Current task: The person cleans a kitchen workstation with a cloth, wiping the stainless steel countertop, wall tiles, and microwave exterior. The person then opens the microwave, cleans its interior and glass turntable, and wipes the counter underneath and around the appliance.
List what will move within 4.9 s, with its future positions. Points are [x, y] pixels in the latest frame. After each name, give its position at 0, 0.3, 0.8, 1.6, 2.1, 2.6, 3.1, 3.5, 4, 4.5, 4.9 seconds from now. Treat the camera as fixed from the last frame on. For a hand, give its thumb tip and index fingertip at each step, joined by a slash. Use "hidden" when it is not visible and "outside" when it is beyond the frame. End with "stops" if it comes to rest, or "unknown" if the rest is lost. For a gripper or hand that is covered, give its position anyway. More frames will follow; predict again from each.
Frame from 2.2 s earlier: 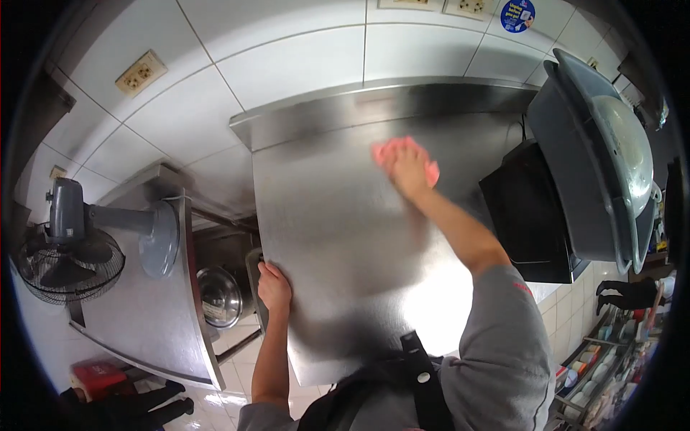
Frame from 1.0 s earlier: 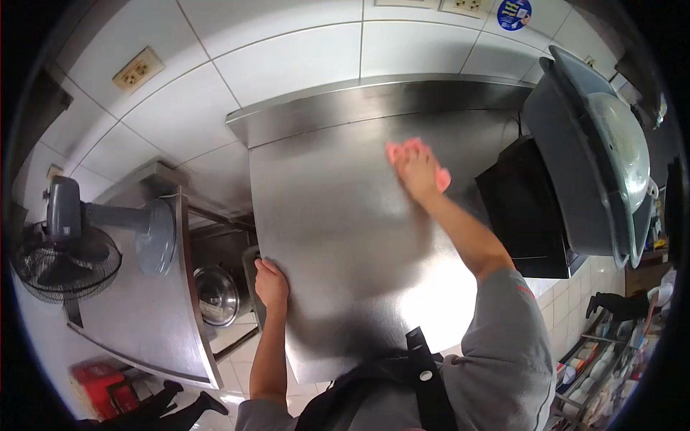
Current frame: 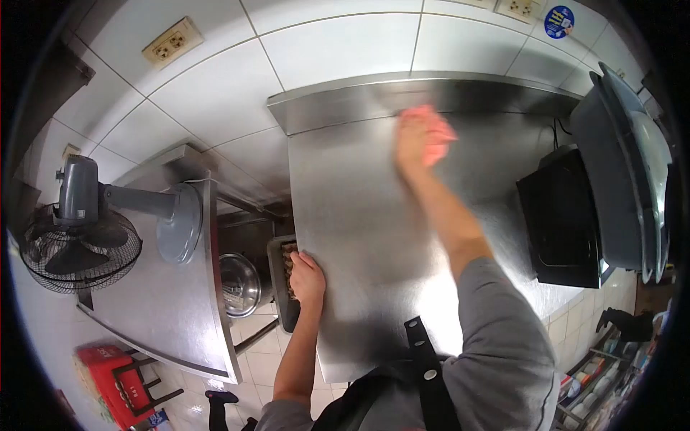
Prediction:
pink cleaning cloth: [427, 134] [312, 147] [320, 173] [350, 256] [423, 177] [329, 323] [337, 353] [335, 299] [330, 286] [331, 295] [336, 324]
left hand: [303, 250]/[301, 256] [303, 250]/[300, 256] [302, 252]/[300, 258] [290, 251]/[296, 252] [272, 311]/[287, 303] [251, 348]/[263, 340] [262, 352]/[276, 345] [264, 358]/[278, 350] [295, 401]/[304, 399] outside/[341, 429] [351, 430]/[345, 419]
right hand: [394, 128]/[403, 111] [288, 155]/[292, 142] [311, 191]/[300, 180] [346, 279]/[335, 261] [393, 185]/[399, 170] [325, 338]/[311, 324] [331, 374]/[319, 368] [316, 307]/[314, 296] [307, 293]/[310, 286] [316, 306]/[311, 297] [317, 344]/[315, 336]

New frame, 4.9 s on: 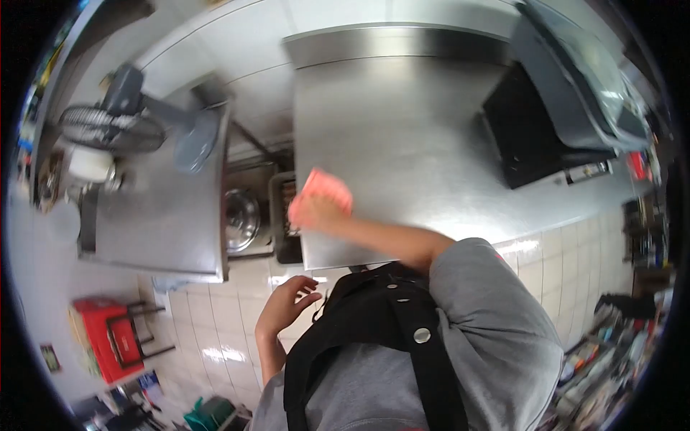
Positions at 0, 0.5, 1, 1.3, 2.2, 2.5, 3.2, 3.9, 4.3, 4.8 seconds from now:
pink cleaning cloth: [320, 198] [472, 129] [537, 212] [466, 202] [500, 230] [394, 242] [591, 207] [615, 175] [607, 168] [589, 179]
black microwave oven: [534, 131] [534, 131] [534, 131] [534, 131] [534, 131] [534, 131] [534, 131] [534, 131] [539, 151] [492, 157]
stacked gray plastic tubs with dishes: [580, 78] [580, 78] [580, 78] [580, 78] [580, 78] [580, 78] [580, 78] [580, 78] [576, 86] [534, 70]
left hand: [323, 295]/[317, 284] [399, 274]/[389, 261] [436, 277]/[425, 263] [377, 304]/[368, 289] [354, 310]/[348, 293] [396, 296]/[392, 276] [537, 226]/[538, 211] [558, 151]/[536, 136] [560, 154]/[537, 139] [478, 160]/[454, 146]
right hand: [301, 216]/[301, 211] [458, 126]/[463, 112] [529, 210]/[539, 200] [455, 202]/[465, 186] [480, 243]/[487, 217] [384, 255]/[380, 234] [588, 197]/[597, 193] [624, 171]/[616, 165] [619, 154]/[612, 144] [599, 161]/[585, 156]

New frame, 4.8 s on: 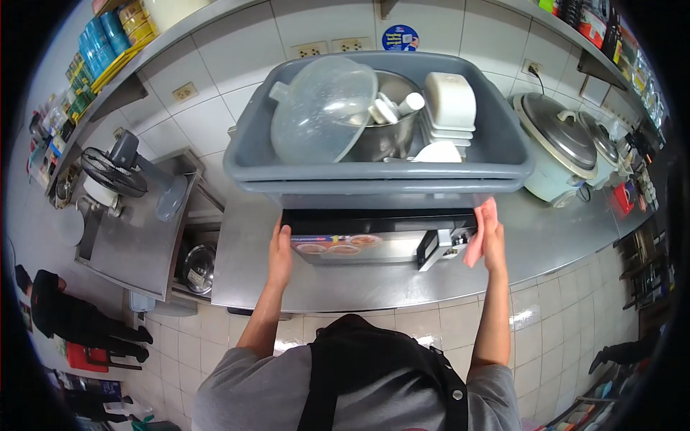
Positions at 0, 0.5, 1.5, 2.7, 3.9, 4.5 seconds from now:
pink cleaning cloth: [480, 232] [367, 208] [323, 171] [337, 193] [172, 260] [201, 238]
black microwave oven: [379, 226] [297, 212] [272, 181] [271, 189] [269, 182] [265, 183]
stacked gray plastic tubs with dishes: [377, 127] [273, 124] [256, 105] [254, 111] stops
left hand: [285, 224]/[283, 214] [205, 214]/[209, 210] [195, 173]/[202, 171] [302, 175]/[297, 185] [172, 288]/[177, 278] [171, 283]/[190, 283]
right hand: [488, 206]/[478, 206] [370, 180]/[370, 175] [325, 156]/[328, 158] [340, 177]/[338, 173] [176, 264]/[173, 263] [200, 248]/[200, 227]

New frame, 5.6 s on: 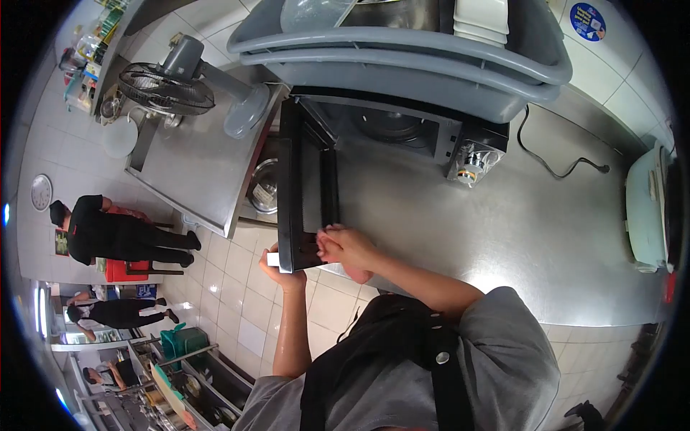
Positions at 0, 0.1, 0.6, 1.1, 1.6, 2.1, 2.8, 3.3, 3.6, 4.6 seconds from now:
pink cleaning cloth: [345, 255] [327, 253] [273, 179] [282, 184] [374, 117] [402, 111] [418, 208] [423, 204] [423, 203] [372, 179]
round glass turntable plate: [390, 123] [390, 123] [390, 123] [390, 123] [390, 123] [390, 123] [390, 123] [389, 125] [390, 126] [335, 198]
left hand: [260, 251]/[280, 237] [262, 251]/[281, 238] [264, 248]/[287, 238] [264, 251]/[297, 235] [256, 258]/[275, 238] [246, 244]/[261, 236] [319, 223]/[320, 212] [355, 108]/[357, 111] [353, 106]/[361, 105] [284, 206]/[299, 205]
right hand: [324, 239]/[318, 233] [318, 232]/[312, 226] [274, 204]/[267, 199] [283, 206]/[277, 197] [353, 115]/[349, 98] [412, 119]/[399, 95] [408, 228]/[413, 203] [413, 225]/[417, 202] [416, 226]/[417, 206] [357, 207]/[355, 184]

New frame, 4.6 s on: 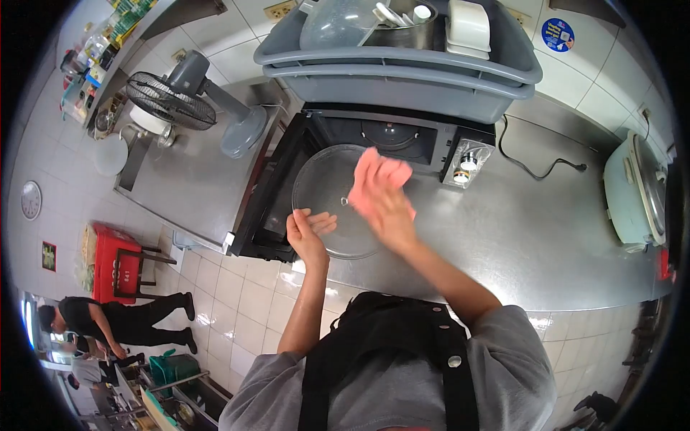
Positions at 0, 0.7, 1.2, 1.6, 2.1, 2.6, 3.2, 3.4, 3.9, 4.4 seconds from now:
pink cleaning cloth: [379, 183] [349, 188] [370, 173] [352, 212] [406, 175] [372, 248] [436, 208] [501, 243] [528, 254] [527, 251]
round glass turntable plate: [347, 201] [373, 214] [383, 211] [380, 197] [374, 206] [370, 224] [366, 235] [379, 231] [401, 225] [401, 225]
left hand: [299, 210]/[311, 211] [317, 207]/[326, 208] [323, 204]/[341, 209] [315, 194]/[326, 199] [316, 201]/[331, 208] [318, 217]/[329, 236] [318, 236]/[328, 250] [331, 225]/[340, 242] [365, 215]/[357, 227] [398, 141]/[398, 134]
right hand: [366, 210]/[365, 189] [346, 214]/[341, 192] [360, 208]/[356, 196] [351, 246]/[340, 229] [417, 181]/[412, 163] [388, 226]/[368, 222] [420, 214]/[429, 195] [488, 240]/[503, 228] [522, 248]/[537, 241] [523, 248]/[533, 241]

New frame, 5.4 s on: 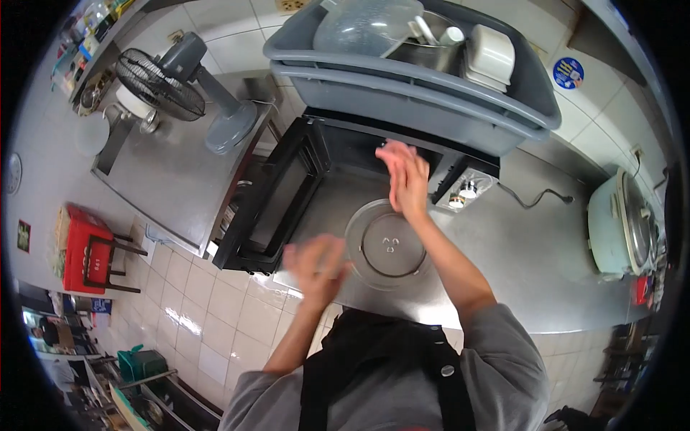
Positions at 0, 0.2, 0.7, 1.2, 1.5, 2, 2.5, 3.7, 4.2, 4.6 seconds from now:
pink cleaning cloth: [396, 167] [393, 149] [370, 140] [370, 145] [384, 156] [399, 140] [364, 134] [378, 153] [357, 137] [377, 129]
black microwave oven: [399, 156] [399, 156] [397, 152] [398, 153] [399, 153] [393, 149] [393, 146] [399, 145] [394, 146] [396, 141]
left hand: [339, 262]/[336, 244] [213, 250]/[196, 238] [209, 237]/[221, 230] [210, 239]/[221, 231] [213, 241]/[219, 231] [203, 244]/[222, 247] [204, 247]/[225, 249] [208, 252]/[230, 250] [215, 256]/[235, 258] [220, 261]/[242, 259]
right hand: [401, 162]/[401, 153] [388, 126]/[399, 121] [367, 118]/[370, 117] [361, 140]/[365, 131] [375, 161]/[374, 145] [396, 123]/[407, 114] [358, 114]/[366, 106] [384, 136]/[388, 131] [352, 135]/[350, 123] [360, 107]/[363, 94]

